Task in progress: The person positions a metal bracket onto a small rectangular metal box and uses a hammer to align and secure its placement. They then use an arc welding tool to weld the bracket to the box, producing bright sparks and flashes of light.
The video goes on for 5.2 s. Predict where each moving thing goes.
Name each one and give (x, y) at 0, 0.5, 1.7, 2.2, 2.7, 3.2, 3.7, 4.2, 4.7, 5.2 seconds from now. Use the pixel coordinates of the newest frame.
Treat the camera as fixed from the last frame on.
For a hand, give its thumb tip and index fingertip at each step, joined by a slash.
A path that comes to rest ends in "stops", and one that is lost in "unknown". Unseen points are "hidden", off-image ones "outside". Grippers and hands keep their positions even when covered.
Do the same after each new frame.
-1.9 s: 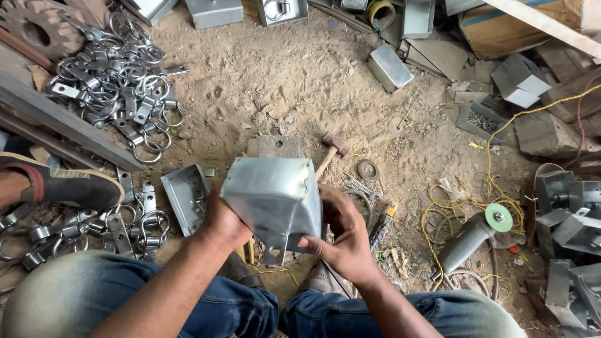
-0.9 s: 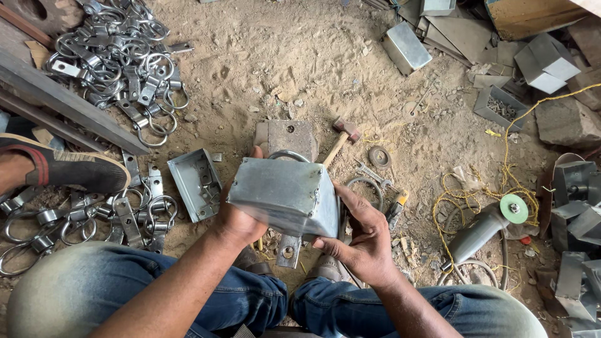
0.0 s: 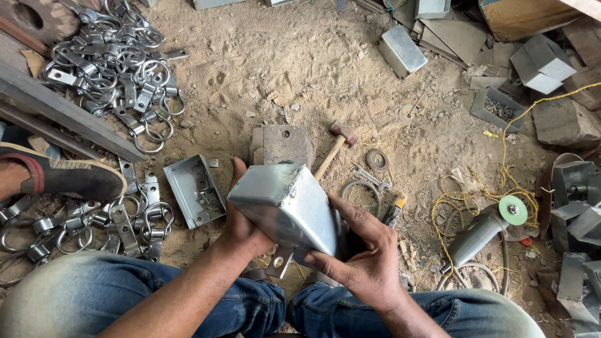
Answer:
metal box with ring bracket: (285, 208) (285, 192) (270, 183) (277, 175) (277, 176) (278, 172) (274, 178) (275, 176) (257, 167) (266, 180)
ball-peen hammer with dark handle: (342, 274) (342, 274) (333, 246) (369, 153) (340, 179) (356, 162) (334, 169) (335, 189) (315, 234) (306, 272)
left hand: (230, 164)/(294, 170) (259, 172)/(272, 170) (262, 168)/(264, 167) (270, 163)/(273, 163) (271, 166)/(272, 166) (270, 161)/(269, 152) (267, 166)/(271, 161) (265, 163)/(267, 164) (192, 139)/(214, 140) (244, 183)/(252, 176)
right hand: (307, 263)/(332, 195) (307, 233)/(326, 176) (331, 246)/(334, 244) (385, 176)/(378, 170) (352, 197)/(356, 175) (362, 185)/(367, 165) (345, 188)/(348, 169) (343, 201)/(344, 193) (315, 241)/(320, 233) (352, 192)/(330, 169)

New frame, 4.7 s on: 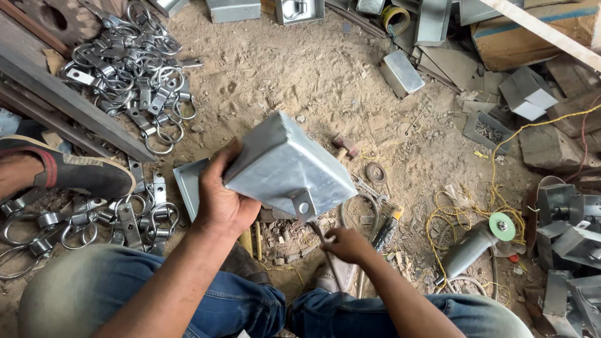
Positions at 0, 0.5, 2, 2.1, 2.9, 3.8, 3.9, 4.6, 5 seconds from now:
metal box with ring bracket: (286, 169) (297, 181) (339, 204) (340, 198) (343, 196) (321, 184) (313, 196) (302, 177) (293, 172)
ball-peen hammer with dark handle: (322, 240) (333, 264) stops
left hand: (230, 140)/(249, 142) (279, 182)/(283, 176) (277, 173)/(271, 131) (276, 171)/(269, 129) (285, 177)/(281, 156) (317, 209)/(317, 202) (290, 180)/(297, 199) (251, 146)/(283, 157) (243, 143)/(261, 153)
right hand: (322, 246)/(326, 240) (373, 196)/(346, 177) (353, 205)/(341, 189) (358, 200)/(344, 187) (371, 189)/(354, 172) (383, 185)/(356, 191) (374, 187)/(348, 196) (349, 191)/(334, 176) (357, 186)/(343, 175)

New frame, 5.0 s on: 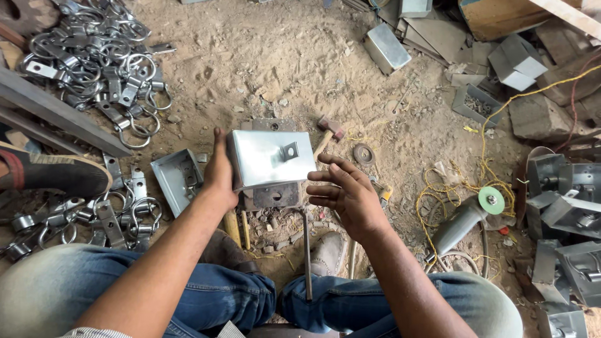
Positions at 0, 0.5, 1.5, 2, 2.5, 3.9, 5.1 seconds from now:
ball-peen hammer with dark handle: (306, 246) (306, 246) (307, 228) (327, 205) (270, 164) (285, 171) (315, 214)
left hand: (215, 130)/(238, 140) (228, 126)/(249, 138) (204, 144)/(234, 148) (218, 147)/(245, 149) (222, 150)/(249, 156) (225, 149)/(251, 159) (253, 133)/(259, 160)
right hand: (336, 167)/(322, 157) (342, 165)/(328, 157) (297, 241)/(311, 230) (341, 205)/(330, 214) (313, 188)/(311, 197) (319, 196)/(318, 205) (311, 222)/(310, 224)

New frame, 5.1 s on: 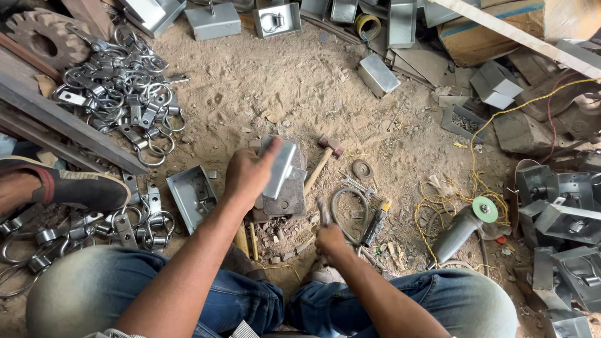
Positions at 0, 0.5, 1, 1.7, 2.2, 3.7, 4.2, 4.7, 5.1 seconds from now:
metal box with ring bracket: (280, 168) (298, 164) (307, 171) (306, 168) (306, 167) (273, 142) (272, 144) (279, 142) (270, 145)
ball-peen hammer with dark handle: (325, 218) (356, 140) (338, 158) (328, 169) (329, 156) (314, 228) (305, 248) stops
yellow and black welding electrode holder: (377, 223) (377, 223) (377, 223) (377, 223) (377, 223) (377, 223) (377, 223) (381, 219) (400, 215)
left hand: (272, 144)/(276, 168) (320, 207)/(298, 195) (325, 218)/(298, 207) (327, 210)/(303, 204) (329, 210)/(299, 206) (252, 114)/(254, 136) (250, 112)/(255, 136) (267, 122)/(269, 134) (250, 115)/(254, 140)
right hand: (319, 230)/(317, 233) (368, 178)/(361, 156) (354, 195)/(344, 173) (348, 200)/(340, 175) (350, 197)/(341, 172) (315, 251)/(311, 233) (373, 175)/(374, 176) (376, 211)/(378, 221) (405, 199)/(402, 203)

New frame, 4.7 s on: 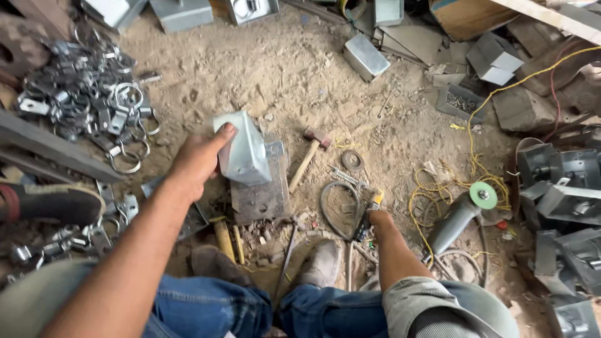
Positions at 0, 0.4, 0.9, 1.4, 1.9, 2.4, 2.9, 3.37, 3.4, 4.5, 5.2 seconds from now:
metal box with ring bracket: (244, 148) (235, 152) stops
yellow and black welding electrode holder: (368, 216) (387, 212) (419, 186) (334, 244) (324, 240) (325, 240) (324, 234) stops
left hand: (227, 128)/(232, 139) (208, 121)/(217, 147) (207, 120)/(204, 154) (201, 123)/(206, 157) (207, 121)/(207, 160) (203, 123)/(204, 160) stops
right hand: (365, 206)/(367, 216) (393, 193)/(390, 197) (425, 175)/(424, 172) (310, 262)/(341, 211) (300, 258)/(323, 233) (303, 258)/(331, 210) (302, 255)/(324, 213) (301, 256)/(321, 218) (300, 256)/(319, 220) (301, 254)/(322, 215) (306, 253)/(334, 206)

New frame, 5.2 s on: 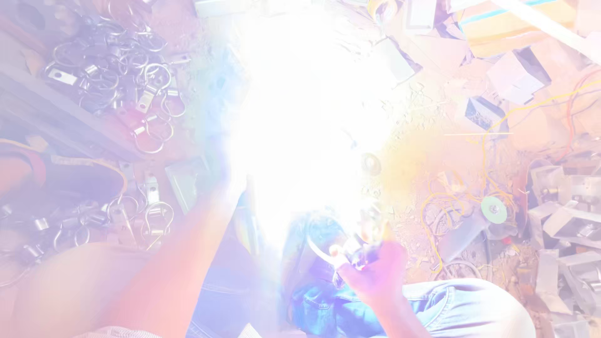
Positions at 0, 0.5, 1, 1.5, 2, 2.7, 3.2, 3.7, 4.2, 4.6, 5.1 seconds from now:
yellow and black welding electrode holder: (361, 232) (360, 231) (362, 232) (373, 235) (361, 234) (373, 233) (363, 230) (367, 234) (386, 229) stops
left hand: (242, 111)/(237, 150) (243, 112)/(240, 150) (244, 111)/(242, 149) (242, 111)/(240, 150) (245, 112)/(246, 148) (245, 110)/(242, 151) (245, 112)/(244, 148) (245, 110)/(242, 149) (243, 111)/(241, 149) (243, 112)/(240, 151) (235, 111)/(247, 138)
right hand: (335, 250)/(366, 207) (332, 249)/(353, 218) (333, 251)/(352, 220) (340, 250)/(362, 223) (333, 250)/(355, 231) (341, 248)/(361, 223) (334, 248)/(354, 215) (339, 251)/(363, 214) (351, 245)/(373, 229) (352, 240)/(376, 225) (354, 241)/(376, 227)

